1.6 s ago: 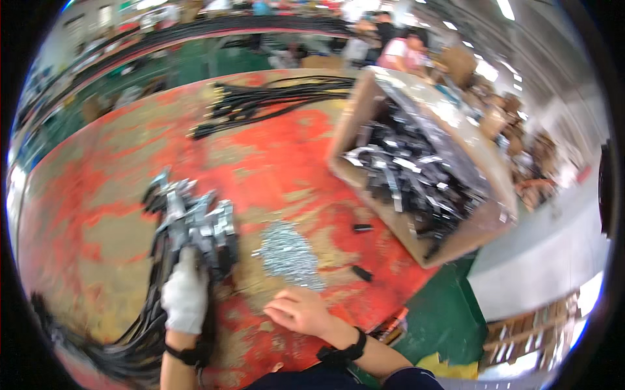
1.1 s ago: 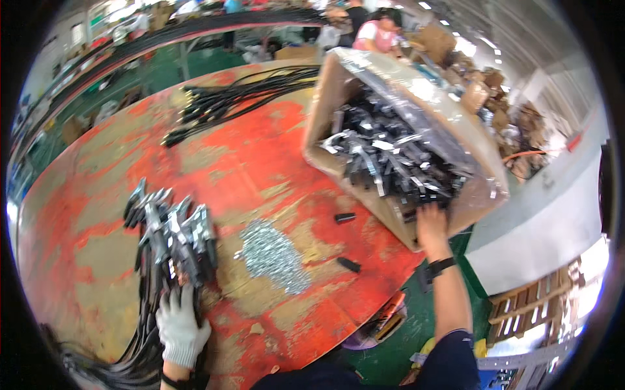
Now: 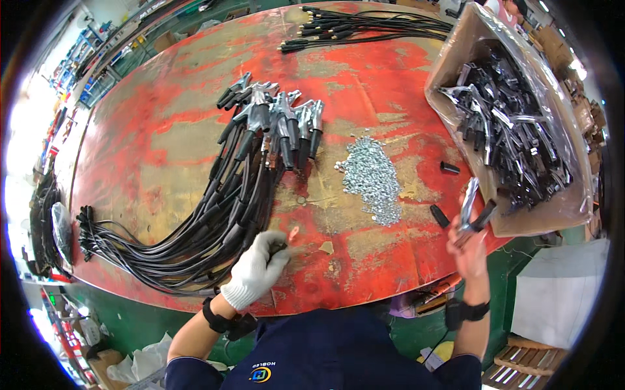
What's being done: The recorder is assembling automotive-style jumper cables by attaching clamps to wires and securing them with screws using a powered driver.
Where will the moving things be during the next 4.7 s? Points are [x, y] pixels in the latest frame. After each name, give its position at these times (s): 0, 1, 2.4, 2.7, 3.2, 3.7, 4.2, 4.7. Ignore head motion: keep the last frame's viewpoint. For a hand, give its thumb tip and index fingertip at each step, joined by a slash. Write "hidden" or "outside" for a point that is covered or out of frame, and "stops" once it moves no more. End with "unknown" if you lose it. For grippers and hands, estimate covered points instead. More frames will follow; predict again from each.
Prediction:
silver clamp with black grip: [473, 212] [379, 250] [369, 240] [336, 212] [363, 229] [372, 249] [348, 226] [331, 211]
black cable with copper lug: [176, 292] [183, 277] [181, 277] [178, 274] [176, 274] [174, 282] stops
left hand: [286, 255]/[283, 241] [337, 253]/[340, 235] [333, 244]/[337, 240] [320, 220]/[330, 224] [325, 234]/[330, 230] [333, 250]/[337, 244] [322, 237]/[325, 225] [314, 226]/[322, 222]
right hand: [483, 226]/[463, 202] [390, 244]/[384, 224] [382, 228]/[377, 219] [364, 199]/[365, 193] [355, 210]/[355, 205] [349, 243]/[344, 236] [374, 229]/[373, 222] [369, 215]/[369, 210]

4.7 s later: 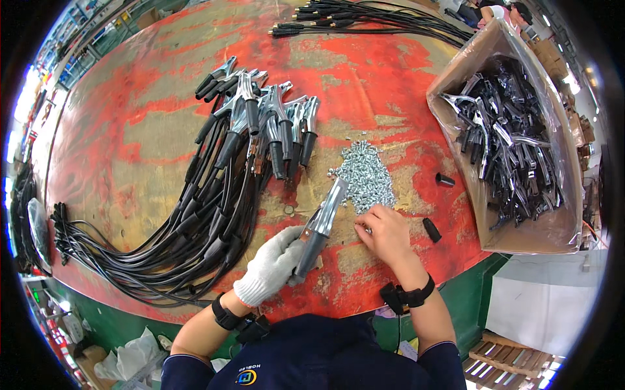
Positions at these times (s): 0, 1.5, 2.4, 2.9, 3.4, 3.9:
silver clamp with black grip: [322, 224] [348, 229] [348, 231] [350, 231] [349, 231] [346, 223]
right hand: [360, 226]/[361, 221] [316, 241]/[323, 234] [318, 242]/[323, 235] [318, 242]/[323, 234] [315, 244]/[323, 236] [318, 240]/[320, 232]

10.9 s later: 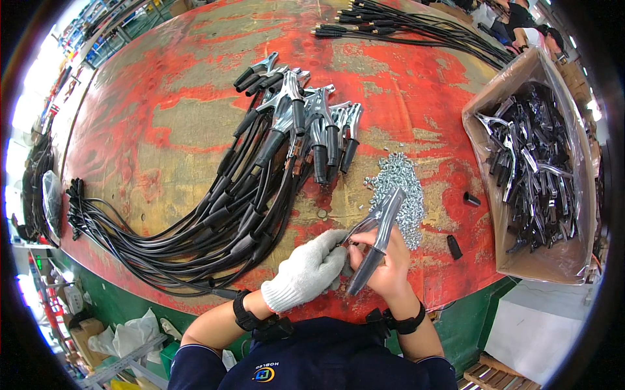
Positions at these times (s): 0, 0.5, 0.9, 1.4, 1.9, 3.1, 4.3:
silver clamp with black grip: [380, 237] [381, 239] [379, 239] [379, 240] [375, 241] [345, 133] [321, 150]
black cable with copper lug: [172, 294] [171, 294] [171, 295] [171, 295] [171, 293] [224, 277] hidden
bundle of black cables with clamps: [228, 217] [228, 217] [228, 217] [228, 217] [228, 217] [228, 217] [214, 176]
silver clamp on black cable: [259, 69] [259, 69] [259, 69] [259, 69] [259, 69] [259, 69] [267, 54]
left hand: [342, 253]/[345, 238] [343, 254]/[346, 240] [340, 253]/[343, 236] [340, 253]/[343, 236] [341, 253]/[341, 239] [160, 239]/[136, 246] [225, 140]/[213, 121]
right hand: [351, 246]/[356, 238] [350, 246]/[357, 240] [354, 252]/[359, 243] [358, 260]/[357, 243] [358, 262]/[369, 256] [345, 139]/[362, 120] [363, 199]/[374, 168]

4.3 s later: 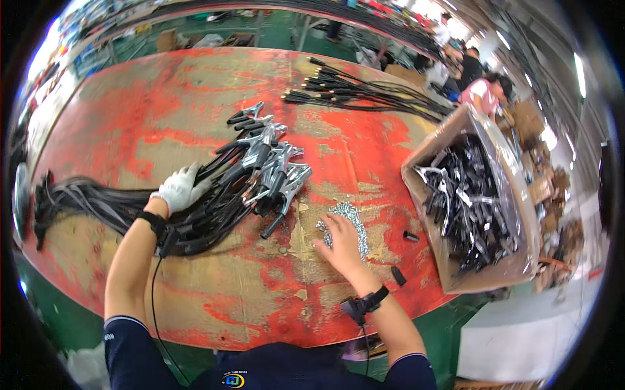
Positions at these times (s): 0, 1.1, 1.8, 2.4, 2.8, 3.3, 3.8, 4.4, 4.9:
silver clamp with black grip: [287, 198] [290, 206] [289, 231] [295, 330] [295, 330] [295, 330] [295, 330] [295, 330] hidden
bundle of black cables with clamps: [190, 214] [195, 222] [190, 249] [175, 288] [167, 291] stops
silver clamp on black cable: [248, 114] [243, 118] [218, 140] [255, 193] [261, 174] [261, 174] [260, 171] [235, 149] [314, 267]
pile of small silver screws and nuts: [347, 229] [357, 231] [354, 232] [361, 238] stops
left hand: [206, 183]/[196, 164] [212, 190]/[200, 187] [211, 217]/[194, 217] [184, 255]/[183, 252] [214, 212]/[211, 205] [247, 233]/[248, 212] [255, 201]/[248, 194] [227, 166]/[228, 165] [275, 306]/[275, 281]
right hand: [319, 240]/[328, 215] [332, 242]/[335, 235] [346, 255]/[347, 242] [410, 335]/[419, 332] [370, 326]/[372, 318] [372, 303]/[371, 293] [388, 325]/[386, 318] [411, 344]/[417, 336] [410, 255]/[403, 235]

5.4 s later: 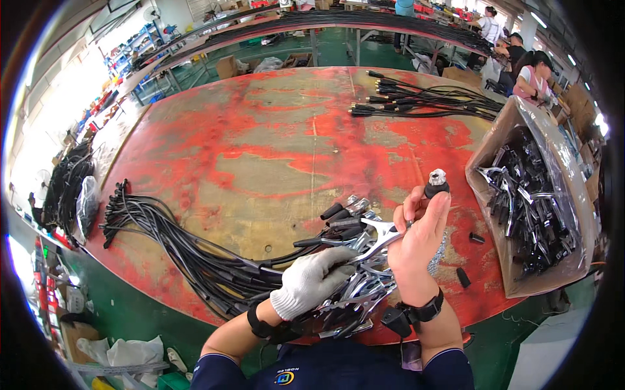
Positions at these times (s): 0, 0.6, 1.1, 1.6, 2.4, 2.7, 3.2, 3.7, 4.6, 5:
silver clamp on black cable: [379, 237] [347, 213] [347, 220] [343, 216] [331, 206] [348, 206] [324, 214] [340, 205] [340, 196] [338, 193]
small black and silver socket tool: [436, 185] [364, 221] hidden hidden hidden hidden hidden hidden hidden hidden
orange power driver: [455, 343] [455, 343] [455, 343] [455, 343] [455, 343] [453, 348] [473, 342] [545, 333] [404, 208] [387, 225]
left hand: [349, 271]/[349, 253] [338, 262]/[330, 231] [342, 264]/[337, 237] [337, 258]/[329, 232] [325, 247]/[319, 224] [329, 243]/[321, 219] [329, 251]/[331, 232] [344, 238]/[351, 224] [345, 231]/[347, 214] [344, 229]/[341, 209]
right hand: [449, 193]/[420, 182] [362, 243]/[360, 234] [351, 243]/[349, 235] [348, 241]/[347, 234] [508, 300]/[514, 295] [437, 353]/[446, 355] [483, 320]/[488, 312] [544, 339]/[559, 308] [428, 208]/[515, 173] [402, 225]/[522, 201]

